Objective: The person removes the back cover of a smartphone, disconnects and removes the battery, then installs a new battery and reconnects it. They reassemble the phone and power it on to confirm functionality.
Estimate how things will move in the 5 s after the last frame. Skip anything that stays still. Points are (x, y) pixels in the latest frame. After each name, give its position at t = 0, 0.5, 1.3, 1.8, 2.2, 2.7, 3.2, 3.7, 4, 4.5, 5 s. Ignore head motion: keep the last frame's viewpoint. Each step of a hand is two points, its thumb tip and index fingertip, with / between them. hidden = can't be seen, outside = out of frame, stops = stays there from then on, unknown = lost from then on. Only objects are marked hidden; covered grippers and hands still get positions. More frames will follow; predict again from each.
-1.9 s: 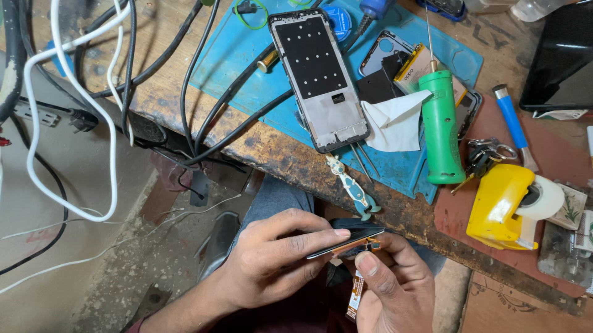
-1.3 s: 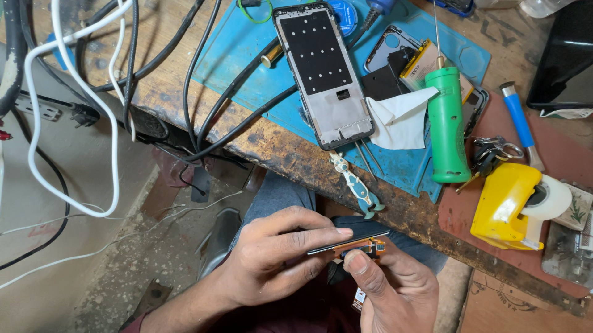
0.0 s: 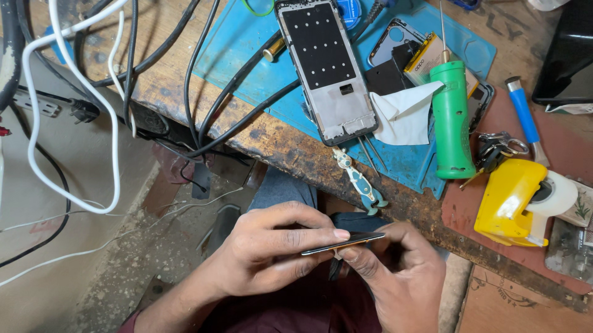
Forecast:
replacement phone screen with green backing: (343, 244) (329, 272) (298, 303) (324, 272) (403, 272) (480, 221) (464, 200) (526, 255) (523, 250) (527, 249) (469, 210)
phone chassis with circuit board: (326, 72) (326, 72) (326, 72) (326, 72) (326, 72) (330, 70) (346, 90) (342, 111) (342, 122) (343, 128) (347, 132)
left hand: (319, 259)/(339, 234) (317, 257)/(331, 235) (320, 267)/(321, 264) (320, 238)/(316, 219) (374, 221)/(368, 213) (332, 65)/(274, 5) (341, 99)/(318, 27) (342, 130)/(305, 63) (330, 126)/(298, 72) (333, 135)/(300, 77) (342, 152)/(317, 82)
right hand: (346, 246)/(361, 235) (343, 246)/(350, 231) (321, 300)/(323, 281) (362, 270)/(346, 248) (371, 268)/(396, 213) (416, 250)/(486, 190) (402, 236)/(470, 181) (454, 233)/(582, 178) (449, 246)/(550, 209) (438, 255)/(530, 202) (402, 239)/(481, 186)

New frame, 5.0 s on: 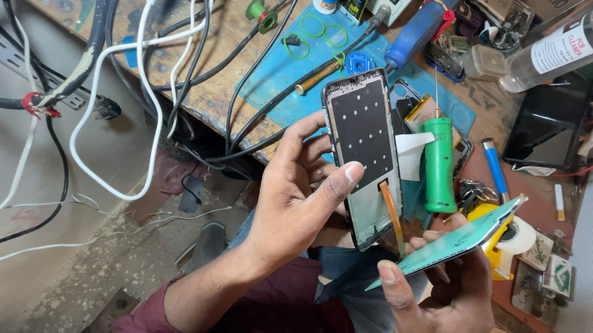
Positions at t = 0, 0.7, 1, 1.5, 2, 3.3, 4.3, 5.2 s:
replacement phone screen with green backing: (449, 245) (423, 204) (411, 196) (403, 201) (352, 164) (340, 206) (365, 253) (318, 207)
phone chassis with circuit board: (363, 157) (392, 184) (391, 192) (394, 199) (352, 166) (349, 204) (367, 248) (325, 202)
left hand: (353, 175)/(337, 116) (371, 206)/(379, 158) (370, 216)/(382, 174) (374, 227)/(383, 176) (303, 168)/(316, 134) (306, 199)/(313, 152) (334, 251)/(356, 230) (281, 191)/(291, 147)
right hand: (389, 265)/(460, 227) (377, 241)/(435, 193) (374, 240)/(433, 184) (375, 243)/(435, 184) (431, 282)/(446, 228) (410, 287)/(423, 274) (396, 279)/(413, 250) (375, 282)/(403, 257)

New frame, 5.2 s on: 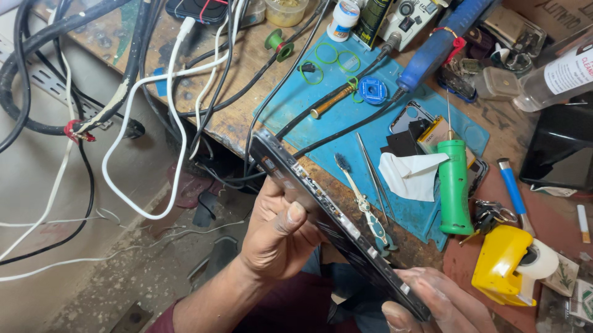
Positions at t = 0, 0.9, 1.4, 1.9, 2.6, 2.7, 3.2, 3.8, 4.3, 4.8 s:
replacement phone screen with green backing: (332, 225) (408, 237) (429, 270) (423, 200) (416, 268) (410, 293) outside (372, 332) outside (360, 326)
phone chassis with circuit board: (338, 220) (408, 241) (429, 274) (426, 200) (420, 261) (411, 282) outside (374, 328) (372, 329) (362, 323)
left hand: (296, 210)/(305, 167) (378, 197)/(386, 197) (403, 223)/(417, 230) (368, 183)/(383, 165) (367, 253)/(383, 218) (354, 278)/(356, 214) (336, 327)/(348, 298) (335, 318)/(350, 291) (332, 316)/(348, 294) (325, 311)/(339, 291)
right hand: (390, 302)/(419, 277) (429, 316)/(450, 281) outside/(470, 320) (461, 282)/(551, 214) (449, 301)/(498, 289) (452, 327)/(490, 304) outside/(392, 321) outside/(395, 326) outside/(381, 314) outside/(376, 308)

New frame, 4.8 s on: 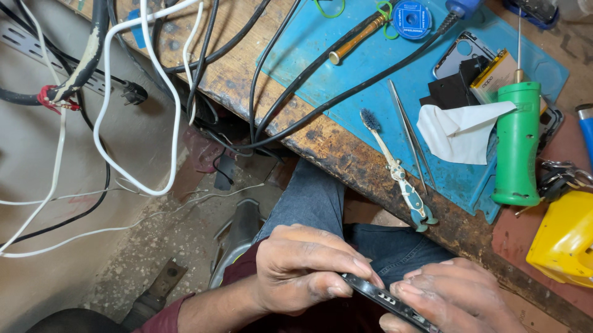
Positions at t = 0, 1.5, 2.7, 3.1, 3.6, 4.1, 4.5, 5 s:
replacement phone screen with green backing: (387, 305) (385, 293) (397, 305) (393, 313) (397, 301) (438, 272) (435, 279) (384, 276)
phone chassis with circuit board: (389, 302) (396, 283) (400, 301) (395, 306) (401, 297) (446, 263) (439, 273) (389, 271)
left hand: (347, 292)/(363, 269) (352, 281)/(363, 253) (357, 289)/(375, 269) (353, 294)/(369, 273) (355, 292)/(373, 270) (357, 244)/(360, 181) (369, 260)/(377, 232) (308, 218)/(317, 194)
right hand: (373, 307)/(406, 286) (395, 289)/(418, 267) (397, 323)/(410, 279) (389, 327)/(404, 293) (395, 310)/(410, 273) (493, 302)/(490, 267) (498, 310)/(500, 278) outside/(484, 326)

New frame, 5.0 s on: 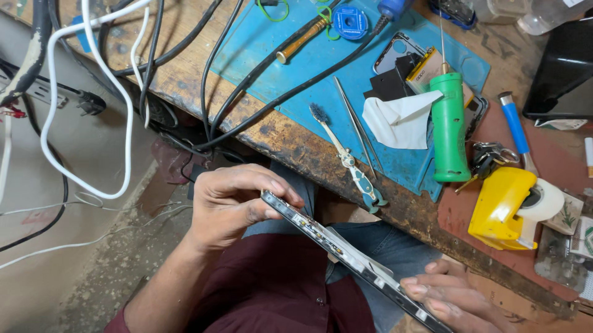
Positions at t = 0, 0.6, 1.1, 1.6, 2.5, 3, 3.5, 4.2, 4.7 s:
phone chassis with circuit board: (354, 258) (347, 208) (373, 223) (390, 240) (394, 248) (394, 250) (394, 248) (387, 250) (372, 253)
left hand: (273, 213)/(280, 189) (278, 183)/(359, 157) (349, 233)/(380, 190) (355, 282)/(382, 196) (355, 296)/(389, 204) (351, 290)/(388, 207) (354, 274)/(372, 206) (363, 259)/(370, 222) (350, 250)/(356, 222)
right hand: (443, 325)/(444, 301) (352, 287)/(338, 288) (403, 272)/(408, 236) (413, 229)/(426, 179) (405, 241)/(433, 192) (414, 239)/(424, 199) (414, 235)/(422, 210) (402, 243)/(418, 217) (382, 247)/(399, 219)

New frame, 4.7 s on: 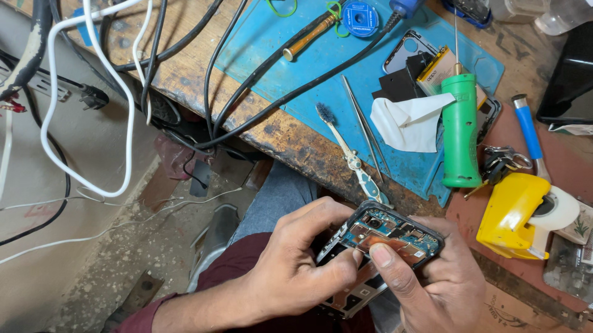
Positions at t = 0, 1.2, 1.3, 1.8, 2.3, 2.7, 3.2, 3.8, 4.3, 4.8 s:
phone chassis with circuit board: (375, 257) (351, 242) (337, 229) (293, 189) (303, 203) (311, 205) (316, 210) (320, 213) (321, 213) (332, 205)
Oppo battery with yellow edges: (444, 75) (444, 75) (444, 75) (444, 75) (444, 75) (444, 75) (444, 75) (444, 75) (494, 75) outside
left hand: (354, 254)/(360, 225) (338, 223)/(341, 208) (323, 209)/(327, 192) (275, 165)/(276, 151) (285, 177)/(286, 165) (294, 180)/(295, 169) (300, 184)/(302, 171) (305, 187)/(306, 174) (307, 187)/(308, 176) (317, 180)/(317, 169)
right hand: (386, 251)/(404, 223) (367, 257)/(392, 212) (387, 250)/(413, 210) (513, 149)/(533, 134) (468, 125)/(465, 64) (467, 119)/(462, 58) (468, 76)/(468, 63) (455, 69)/(451, 53) (507, 50)/(510, 41) (547, 180)/outside

